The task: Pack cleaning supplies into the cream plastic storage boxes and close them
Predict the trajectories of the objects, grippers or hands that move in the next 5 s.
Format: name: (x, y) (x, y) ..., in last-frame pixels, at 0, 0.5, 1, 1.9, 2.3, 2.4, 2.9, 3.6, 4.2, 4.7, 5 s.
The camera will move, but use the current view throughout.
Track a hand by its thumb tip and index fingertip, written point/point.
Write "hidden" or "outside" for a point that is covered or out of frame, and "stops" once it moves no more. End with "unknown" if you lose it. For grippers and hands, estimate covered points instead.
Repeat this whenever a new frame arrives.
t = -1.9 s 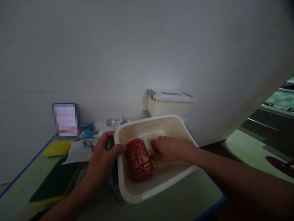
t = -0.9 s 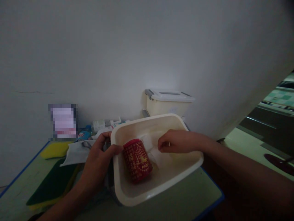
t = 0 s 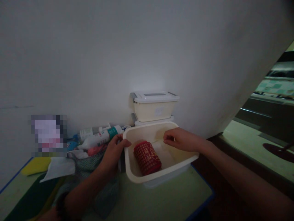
cream plastic storage box: (158, 153) (150, 156) (101, 157) (91, 167) (91, 167) (88, 168) (88, 168) (87, 168) (65, 181) (94, 177) (95, 178)
white box lid with gray handle: (171, 177) (171, 177) (171, 177) (171, 177) (171, 177) (171, 177) (158, 162) (162, 157) (70, 156) (47, 141) (55, 142)
red can with gold lettering: (147, 158) (139, 161) (82, 163) (79, 173) (83, 171) (82, 171) (81, 172) (80, 172) (66, 176) (80, 180) (79, 182)
white tissue: (164, 153) (155, 157) (111, 162) (104, 166) (106, 165) (104, 165) (105, 165) (105, 164) (104, 167) (104, 170) (103, 172)
left hand: (131, 143)/(128, 139) (122, 144)/(120, 143) (59, 138)/(64, 138) (70, 134)/(74, 139) (72, 137)/(78, 141) (72, 137)/(77, 141) (72, 138)/(76, 142) (72, 137)/(77, 141) (37, 125)/(70, 126) (41, 131)/(50, 118) (38, 131)/(50, 121)
right hand: (166, 142)/(166, 145) (154, 141)/(155, 144) (134, 131)/(133, 132) (122, 135)/(117, 138) (122, 133)/(119, 134) (127, 130)/(124, 130) (158, 159)/(151, 155) (168, 155)/(161, 150) (110, 145)/(102, 139) (113, 118)/(113, 112) (118, 118)/(117, 109)

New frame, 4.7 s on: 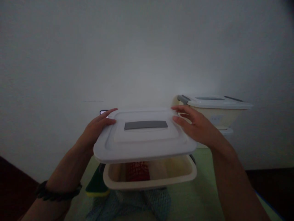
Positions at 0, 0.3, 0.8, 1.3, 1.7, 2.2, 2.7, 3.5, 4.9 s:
cream plastic storage box: (149, 173) (149, 175) (150, 177) (150, 180) (150, 184) (145, 190) (144, 189) (146, 188) (151, 186)
white box lid with gray handle: (146, 133) (146, 134) (148, 140) (147, 144) (146, 151) (146, 154) (146, 154) (149, 154) (149, 155)
red can with gold lettering: (138, 171) (136, 172) (136, 176) (135, 179) hidden hidden hidden hidden hidden
left hand: (116, 120)/(117, 110) (114, 120)/(116, 113) (119, 121)/(122, 117) (123, 125)/(125, 122) (126, 128)/(129, 128) (130, 128)/(130, 129) (130, 129)/(130, 129) (136, 132)/(136, 128) (126, 134)/(123, 133)
right hand: (173, 118)/(170, 111) (175, 118)/(171, 109) (173, 119)/(168, 112) (170, 125)/(165, 115) (168, 127)/(163, 121) (166, 128)/(161, 123) (168, 128)/(158, 126) (160, 128)/(161, 135) (159, 130)/(157, 133)

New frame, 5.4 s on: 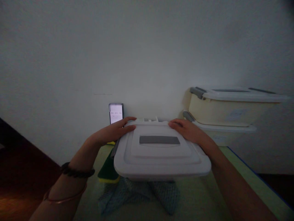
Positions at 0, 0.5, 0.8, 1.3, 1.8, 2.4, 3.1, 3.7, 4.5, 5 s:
cream plastic storage box: (161, 178) (160, 178) (161, 178) (161, 178) (156, 179) (156, 180) (155, 180) (155, 179) (163, 168) (255, 201)
white box lid with gray handle: (161, 147) (161, 147) (161, 147) (161, 148) (157, 147) (155, 147) (155, 147) (156, 147) (163, 140) (248, 161)
left hand: (136, 125)/(136, 121) (136, 119)/(138, 127) (138, 118)/(136, 128) (148, 130)/(146, 124) (149, 133)/(149, 127) (147, 133)/(150, 127) (147, 133)/(150, 128) (147, 133)/(149, 128) (131, 119)/(133, 119) (198, 139)/(186, 134)

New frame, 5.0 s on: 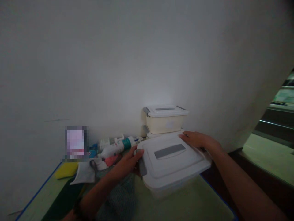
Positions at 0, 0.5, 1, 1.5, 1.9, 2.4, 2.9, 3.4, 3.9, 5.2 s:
cream plastic storage box: (174, 183) (181, 173) (178, 176) (178, 176) (178, 176) (178, 176) (174, 168) (165, 147) (163, 141) (163, 144)
white box lid with gray handle: (171, 157) (179, 152) (175, 153) (175, 153) (175, 153) (175, 153) (178, 158) (166, 138) (164, 134) (165, 134)
cream plastic storage box: (165, 123) (165, 123) (167, 123) (166, 108) (176, 96) (187, 111) (180, 109) (168, 101) (165, 100) (166, 99)
white box lid with gray handle: (166, 110) (166, 110) (167, 110) (166, 95) (175, 76) (187, 87) (180, 88) (168, 87) (165, 87) (165, 86)
cream storage box with white lid: (163, 135) (163, 135) (167, 134) (166, 127) (179, 129) (187, 152) (178, 141) (166, 126) (164, 123) (164, 121)
left hand: (143, 150)/(140, 146) (156, 148)/(149, 141) (157, 130)/(144, 126) (155, 116)/(151, 110) (160, 114)/(155, 104) (171, 150)/(145, 124) (167, 158)/(148, 135) (159, 139)/(146, 122) (156, 134)/(145, 120) unknown

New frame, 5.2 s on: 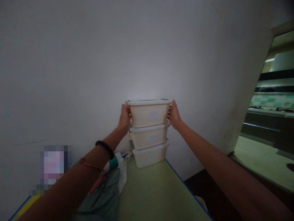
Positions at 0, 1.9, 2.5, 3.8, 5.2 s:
cream plastic storage box: (149, 114) (79, 191) (99, 216) (95, 218) outside
white box lid with gray handle: (149, 101) (84, 158) (103, 180) (100, 181) (86, 187)
right hand: (174, 100)/(163, 104) (118, 150)/(122, 142) (125, 164)/(131, 150) (124, 166)/(126, 160) (133, 161)/(129, 154)

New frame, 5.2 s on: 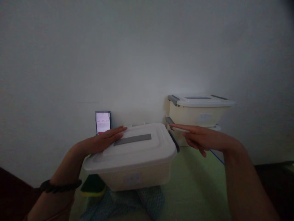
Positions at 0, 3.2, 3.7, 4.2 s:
cream plastic storage box: (133, 172) (117, 150) (126, 151) (150, 153)
white box lid with gray handle: (132, 145) (211, 166) (203, 175) (214, 191)
left hand: (123, 134)/(126, 129) (108, 126)/(109, 131) (114, 125)/(115, 136) (128, 126)/(127, 136)
right hand: (181, 134)/(172, 126) (203, 151)/(208, 163) (189, 162)/(191, 160) (219, 128)/(193, 130)

